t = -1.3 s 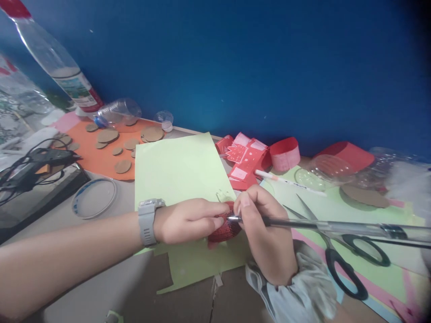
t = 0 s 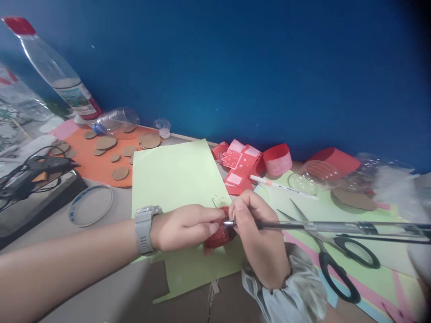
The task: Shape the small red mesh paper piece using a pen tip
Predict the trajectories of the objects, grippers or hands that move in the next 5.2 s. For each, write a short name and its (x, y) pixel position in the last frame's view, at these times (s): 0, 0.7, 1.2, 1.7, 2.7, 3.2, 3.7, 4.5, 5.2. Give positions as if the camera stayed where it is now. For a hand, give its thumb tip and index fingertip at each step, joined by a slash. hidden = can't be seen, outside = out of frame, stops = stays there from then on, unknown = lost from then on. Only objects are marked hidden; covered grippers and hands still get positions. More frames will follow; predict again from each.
clear pen with black grip: (323, 227) (322, 226) (319, 247) (318, 234) (314, 232) (313, 231) (327, 233) (321, 234) (322, 233)

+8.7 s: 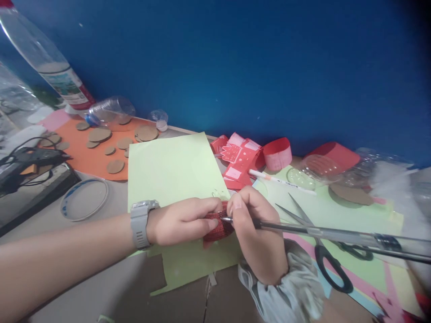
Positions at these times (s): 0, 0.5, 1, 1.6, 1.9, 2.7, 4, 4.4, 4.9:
clear pen with black grip: (321, 232) (319, 232) (316, 232) (317, 230) (318, 228) (315, 228) (315, 223) (314, 221) (322, 217)

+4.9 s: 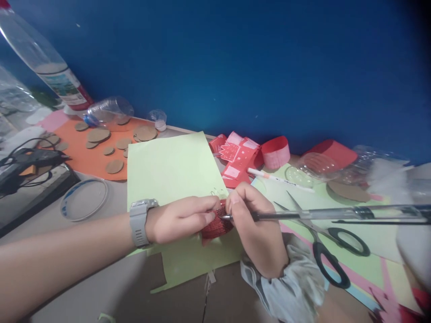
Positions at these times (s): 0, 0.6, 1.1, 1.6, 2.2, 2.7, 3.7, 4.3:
clear pen with black grip: (318, 214) (319, 215) (314, 212) (314, 217) (314, 216) (318, 214) (326, 214) (329, 218)

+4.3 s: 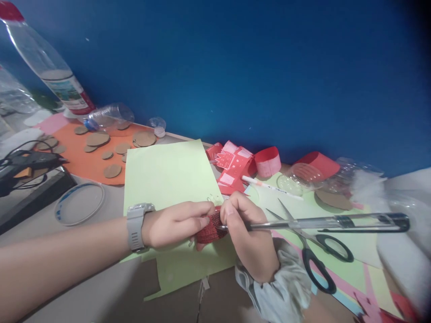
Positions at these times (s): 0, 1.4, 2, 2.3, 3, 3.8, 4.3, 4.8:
clear pen with black grip: (313, 223) (305, 223) (305, 222) (305, 224) (304, 222) (301, 226) (299, 228) (297, 228)
left hand: (214, 219)/(206, 235) (214, 218)/(208, 234) (216, 218)/(207, 234) (216, 218)/(209, 233) (216, 218)/(209, 233) (206, 241)/(207, 240) stops

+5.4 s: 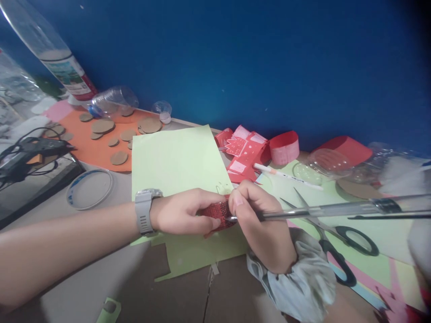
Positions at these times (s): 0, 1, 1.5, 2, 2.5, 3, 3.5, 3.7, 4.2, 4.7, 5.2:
clear pen with black grip: (323, 211) (321, 213) (318, 215) (322, 213) (330, 212) (328, 213) (329, 212) (342, 222) (330, 216) stops
right hand: (233, 198)/(241, 216) (235, 195)/(242, 214) (235, 196)/(241, 214) (234, 195)/(242, 214) (236, 196)/(243, 213) (234, 196)/(240, 214) (235, 195)/(241, 215) (246, 191)/(249, 217) (237, 193)/(241, 215) stops

